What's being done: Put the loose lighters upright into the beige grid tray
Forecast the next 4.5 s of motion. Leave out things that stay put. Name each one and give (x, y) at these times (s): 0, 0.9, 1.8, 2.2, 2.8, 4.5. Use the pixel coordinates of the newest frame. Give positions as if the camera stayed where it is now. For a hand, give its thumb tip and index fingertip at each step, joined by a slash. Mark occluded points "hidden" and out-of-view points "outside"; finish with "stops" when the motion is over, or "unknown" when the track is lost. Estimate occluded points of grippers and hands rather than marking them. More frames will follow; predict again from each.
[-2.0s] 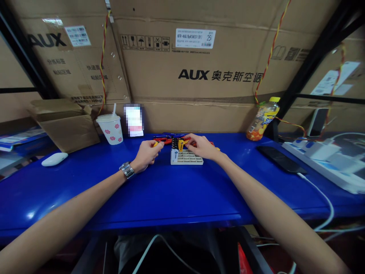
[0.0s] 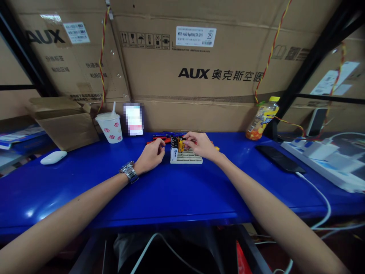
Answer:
yellow lighter: hidden hidden (194, 130) (195, 136) (198, 136) (180, 148)
left hand: (164, 149)/(165, 148) (164, 152)/(168, 150) (169, 161)/(170, 139) (175, 166)/(172, 138) (176, 167)/(170, 139) (176, 167)/(174, 140)
right hand: (183, 142)/(183, 142) (194, 146)/(195, 145) (191, 129)/(195, 132) (194, 125)/(192, 138) (201, 129)/(198, 138) (181, 139)/(183, 140)

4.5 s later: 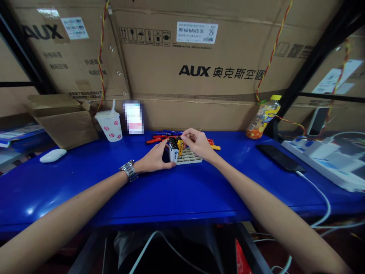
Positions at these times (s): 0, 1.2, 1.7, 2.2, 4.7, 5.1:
yellow lighter: (216, 148) hidden (209, 147) (201, 136) (181, 151) (180, 156)
right hand: (181, 137)/(183, 139) (188, 135)/(186, 138) (212, 150)/(210, 144) (196, 133)/(198, 135) (188, 134)/(185, 137) (187, 145)/(185, 143)

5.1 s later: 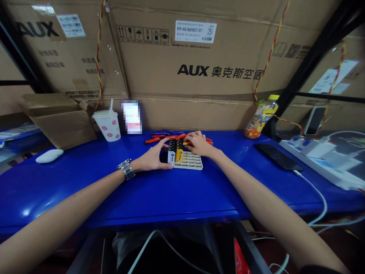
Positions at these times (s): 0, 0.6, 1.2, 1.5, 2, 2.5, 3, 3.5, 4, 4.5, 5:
beige grid tray: (186, 161) (183, 152) stops
yellow lighter: (179, 155) (178, 149) (177, 147) (177, 147) (177, 148) hidden hidden hidden hidden hidden hidden
yellow lighter: (186, 143) (193, 129) (198, 131) (197, 131) (195, 132) (183, 137) (177, 150) stops
red lighter: hidden hidden hidden hidden hidden hidden hidden (196, 142) (199, 130) (202, 130) (190, 136)
left hand: (173, 168)/(171, 138) (173, 159)/(167, 135) stops
right hand: (186, 145)/(183, 143) (190, 131)/(195, 132) (190, 132)/(196, 139) (189, 133)/(196, 140) (186, 131)/(189, 138) (180, 139)/(186, 140) (177, 146)/(181, 144) (198, 146)/(192, 141) (194, 126)/(195, 127) (191, 131)/(201, 135) (188, 129)/(187, 140)

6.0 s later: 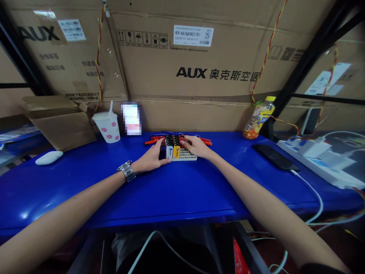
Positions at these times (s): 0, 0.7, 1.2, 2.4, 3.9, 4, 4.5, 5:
red lighter: hidden (180, 134) (194, 131) (188, 134) (181, 143) stops
left hand: (171, 160)/(167, 137) (170, 164)/(166, 137) (171, 163)/(169, 137) (173, 163)/(168, 139) (153, 145)/(147, 145) (153, 145)/(149, 143) (147, 129)/(148, 133) (157, 134)/(146, 139)
right hand: (179, 141)/(183, 145) (183, 135)/(181, 134) (189, 123)/(189, 132) (183, 132)/(186, 132) (179, 145)/(185, 149) (179, 145)/(185, 150) (179, 148)/(186, 150) (182, 157)/(184, 152)

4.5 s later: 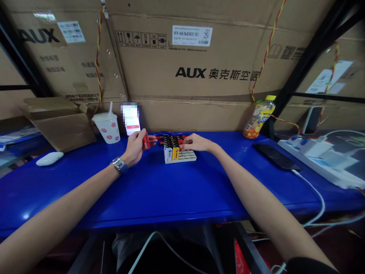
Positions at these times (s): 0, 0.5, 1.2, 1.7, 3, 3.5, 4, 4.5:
red lighter: (147, 141) (144, 139) (146, 137) (160, 144) (181, 147) stops
red lighter: hidden hidden hidden hidden (158, 145) (150, 141) (147, 139) (149, 138)
left hand: (146, 129)/(147, 133) (157, 135)/(146, 139) (158, 140)/(146, 136) (168, 150)/(157, 137) (158, 147)/(153, 148) (150, 131)/(149, 132) (152, 128)/(146, 136) (157, 139)/(144, 134)
right hand: (179, 148)/(185, 150) (181, 157)/(183, 152) (181, 157)/(184, 152) (164, 143)/(170, 141) (179, 146)/(184, 145) (179, 151)/(187, 151) stops

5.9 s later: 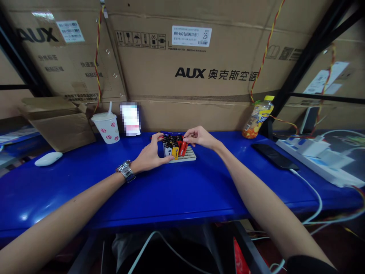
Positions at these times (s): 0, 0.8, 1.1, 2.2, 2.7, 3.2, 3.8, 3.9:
beige grid tray: (180, 155) (172, 157) (157, 160) (175, 160) (186, 160) stops
yellow lighter: (175, 153) (165, 154) (145, 156) (167, 158) (180, 157) stops
red lighter: (183, 148) (173, 151) (153, 155) (174, 155) (186, 154) stops
left hand: (173, 158)/(165, 135) (161, 161)/(165, 141) (141, 163)/(152, 146) (165, 165)/(165, 145) (178, 163)/(167, 149) (177, 163)/(168, 150) (176, 165)/(173, 146) (176, 165)/(174, 146)
right hand: (183, 141)/(184, 142) (182, 132)/(187, 143) (179, 141)/(173, 138) (200, 139)/(196, 138) (207, 132)/(200, 133) (198, 143)/(198, 140) (197, 135)/(201, 139) (197, 130)/(200, 133)

